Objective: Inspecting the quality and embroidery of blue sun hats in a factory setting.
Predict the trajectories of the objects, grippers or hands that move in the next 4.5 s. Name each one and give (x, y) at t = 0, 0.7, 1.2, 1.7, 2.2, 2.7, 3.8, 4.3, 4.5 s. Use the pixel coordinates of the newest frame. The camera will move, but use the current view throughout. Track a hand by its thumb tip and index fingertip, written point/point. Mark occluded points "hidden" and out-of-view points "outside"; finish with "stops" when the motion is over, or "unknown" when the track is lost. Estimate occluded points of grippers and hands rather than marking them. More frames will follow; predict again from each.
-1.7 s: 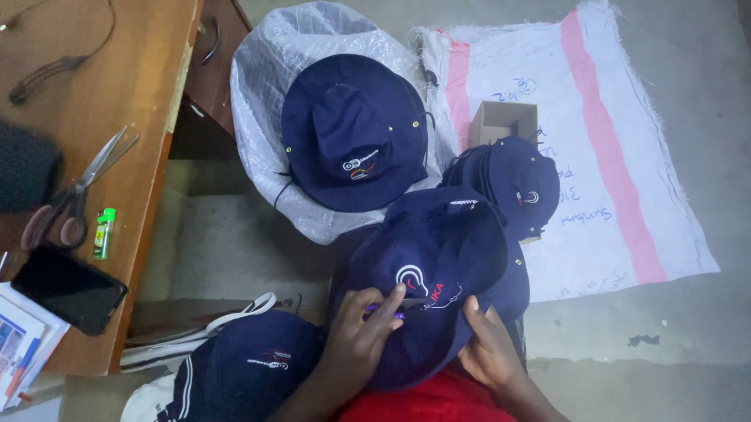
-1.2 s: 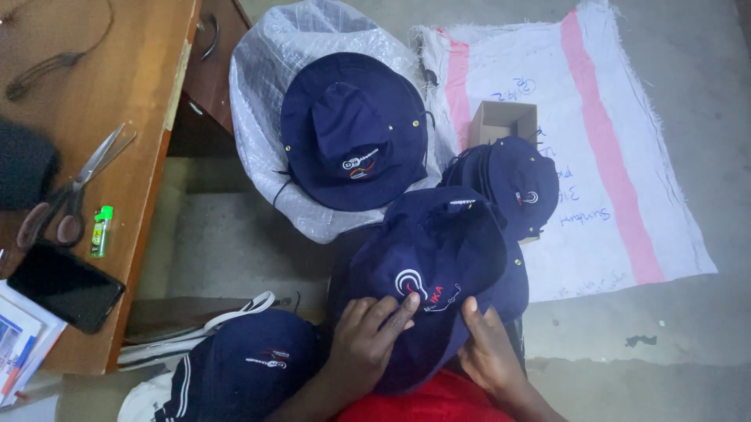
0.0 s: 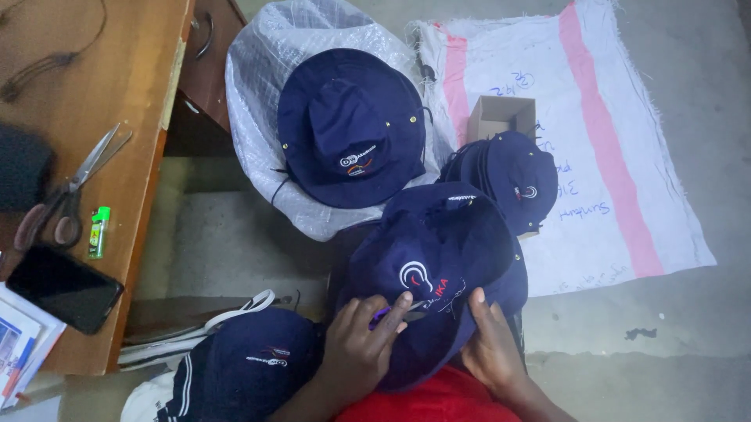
purple thread snips: (395, 312) (405, 327) (353, 331) (379, 324) (389, 309) hidden (395, 309) stops
left hand: (400, 321)/(408, 297) (407, 340)/(415, 317) (368, 367)/(379, 300) (408, 311)/(406, 319) (398, 310)/(389, 274) (401, 314)/(409, 295) (398, 317)/(409, 294) (399, 316)/(410, 295) (393, 316)/(412, 296)
right hand: (478, 286)/(431, 288) (470, 290)/(429, 295) (481, 286)/(440, 272) (458, 301)/(434, 303) (479, 286)/(433, 280) (452, 313)/(459, 280) (473, 290)/(433, 290) (461, 300)/(444, 281) (481, 283)/(428, 293)

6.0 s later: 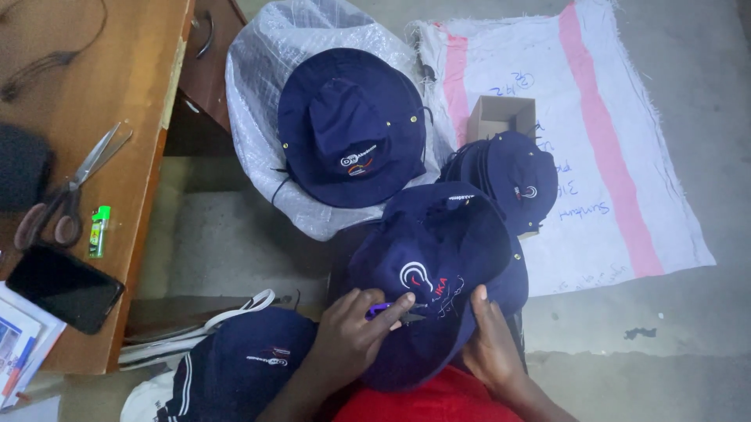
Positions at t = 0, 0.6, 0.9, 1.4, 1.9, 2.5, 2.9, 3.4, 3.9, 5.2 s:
purple thread snips: (392, 311) (393, 309) (393, 309) (396, 310) (394, 313) (395, 324) (396, 333) (410, 335) (424, 337) (426, 337)
left hand: (394, 318)/(411, 296) (398, 318)/(411, 296) (401, 321)/(413, 298) (401, 318)/(408, 298) (401, 316)/(411, 303) (404, 319)/(413, 302) (393, 321)/(418, 305) (406, 315)/(410, 323) (422, 313)/(422, 313) (418, 312)/(428, 305)
right hand: (466, 296)/(432, 293) (468, 296)/(430, 296) (478, 286)/(431, 282) (457, 308)/(450, 285) (456, 314)/(453, 289) (453, 309)/(444, 281) (450, 310)/(445, 279) (452, 313)/(449, 285) (449, 306)/(443, 309) (467, 297)/(420, 309)

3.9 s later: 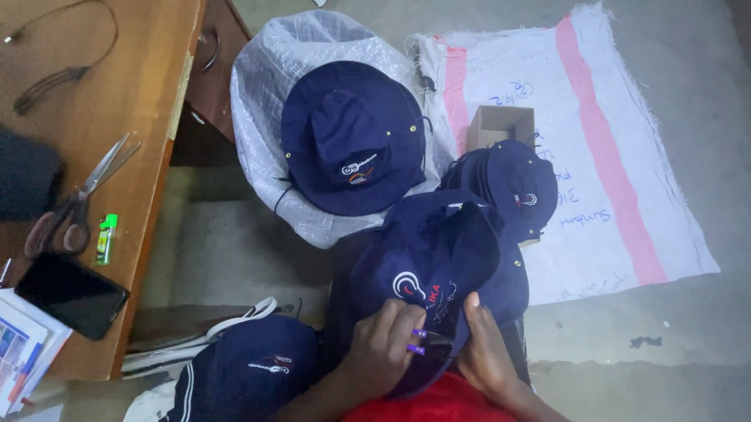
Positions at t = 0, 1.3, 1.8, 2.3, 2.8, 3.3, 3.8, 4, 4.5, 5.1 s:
purple thread snips: (424, 342) (426, 341) (338, 329) (397, 333) (387, 311) stops
left hand: (421, 318)/(421, 318) (417, 318)/(427, 310) (377, 340)/(371, 343) (399, 333)/(408, 305) (398, 322)/(405, 296) stops
right hand: (448, 311)/(442, 315) (465, 301)/(419, 314) (467, 298)/(452, 349) (448, 311)/(431, 316) (477, 287)/(425, 287) (482, 287)/(432, 272) (480, 289)/(437, 273) (481, 287)/(428, 277) stops

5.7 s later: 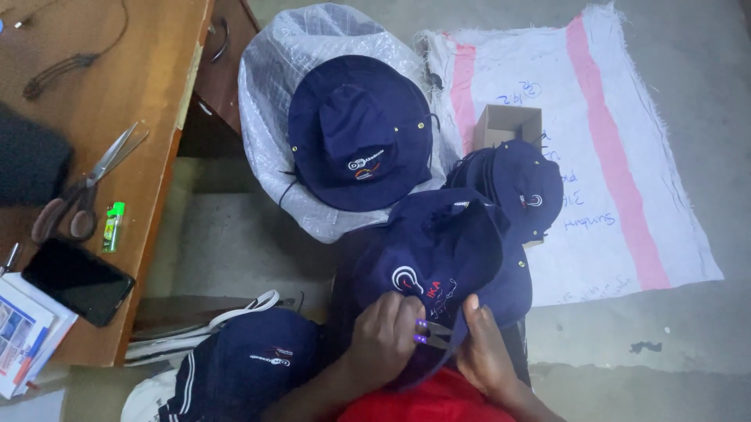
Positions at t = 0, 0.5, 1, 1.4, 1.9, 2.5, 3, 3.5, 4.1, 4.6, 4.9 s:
navy embroidered sun hat: (427, 281) (427, 282) (425, 285) (444, 279) (467, 262) (490, 255) (395, 242) (173, 110) (97, 71) stops
navy embroidered sun hat: (360, 132) (360, 132) (360, 132) (360, 132) (360, 132) (360, 132) (360, 132) (360, 132) (360, 132) (356, 134) (403, 197)
purple thread snips: (427, 333) (399, 321) (381, 321) (365, 321) (340, 321) (333, 295) hidden hidden hidden hidden (358, 206)
left hand: (420, 304)/(413, 321) (411, 316)/(414, 310) (391, 309)/(420, 297) (374, 328)/(402, 308) (376, 344)/(417, 337) (355, 278)/(368, 252) (355, 299)/(365, 272) (143, 172)/(56, 160) (198, 148)/(203, 129) (341, 151)/(344, 135) (362, 183)/(349, 204)
right hand: (471, 292)/(425, 313) (475, 294)/(431, 290) (463, 305)/(432, 280) (468, 329)/(431, 287) (497, 311)/(447, 279) (471, 329)/(463, 322) (466, 326)/(428, 304) (411, 307)/(394, 301) (418, 302)/(407, 302) (418, 307)/(406, 306) (469, 296)/(461, 295)

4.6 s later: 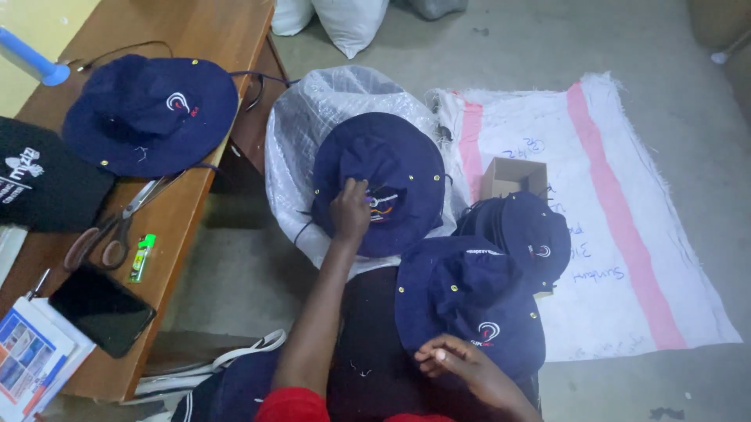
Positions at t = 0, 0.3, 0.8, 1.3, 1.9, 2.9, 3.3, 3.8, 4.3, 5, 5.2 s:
navy embroidered sun hat: (379, 182) (431, 245) (460, 342) (462, 326) (459, 326) (459, 311) (456, 316) stops
purple thread snips: hidden (385, 250) (413, 322) (421, 348) hidden (442, 370) hidden hidden hidden hidden hidden
left hand: (364, 196)/(367, 182) (390, 229)/(377, 248) (418, 316)/(419, 299) (434, 360)/(441, 329) (439, 366)/(442, 343) (452, 370)/(446, 343) (451, 368)/(449, 341) (456, 370)/(448, 343) (448, 362)/(446, 341) (444, 362)/(438, 337) (448, 360)/(444, 339)
right hand: (436, 353)/(423, 351) (485, 344)/(476, 342) (487, 367)/(476, 333) (487, 343)/(478, 326) (487, 346)/(469, 333) (469, 368)/(473, 332) (472, 367)/(475, 328) (476, 358)/(467, 335) (479, 352)/(472, 330) (485, 350)/(473, 348) (476, 369)/(478, 347)

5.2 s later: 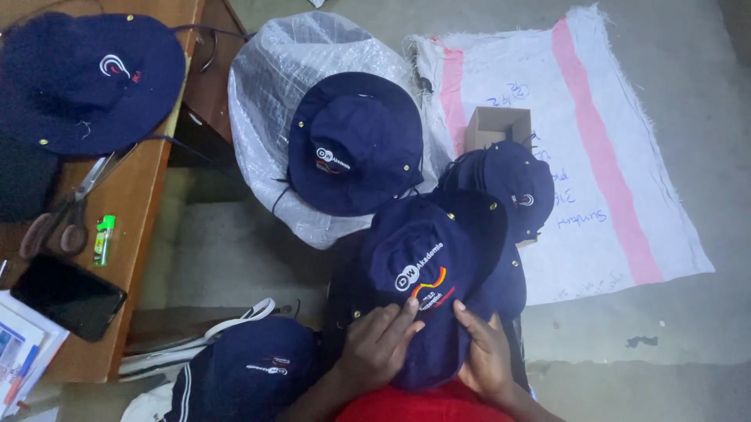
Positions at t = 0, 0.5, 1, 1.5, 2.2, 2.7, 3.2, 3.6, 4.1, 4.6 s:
navy embroidered sun hat: (429, 279) (421, 279) (434, 273) (437, 287) (436, 290) stops
purple thread snips: hidden hidden (406, 322) (389, 320) (390, 320) (387, 316) stops
left hand: (419, 321)/(414, 301) (412, 331)/(404, 306) (416, 328)/(414, 302) (401, 329)/(406, 309) (405, 330)/(412, 314) (404, 325)/(410, 309) (402, 326)/(410, 311) (404, 326)/(409, 307) stops
right hand: (451, 327)/(452, 306) (466, 333)/(440, 304) (439, 320)/(441, 294) (468, 303)/(450, 294) (466, 307)/(444, 300) (460, 307)/(444, 292) (460, 308)/(443, 293) (463, 313)/(445, 294) stops

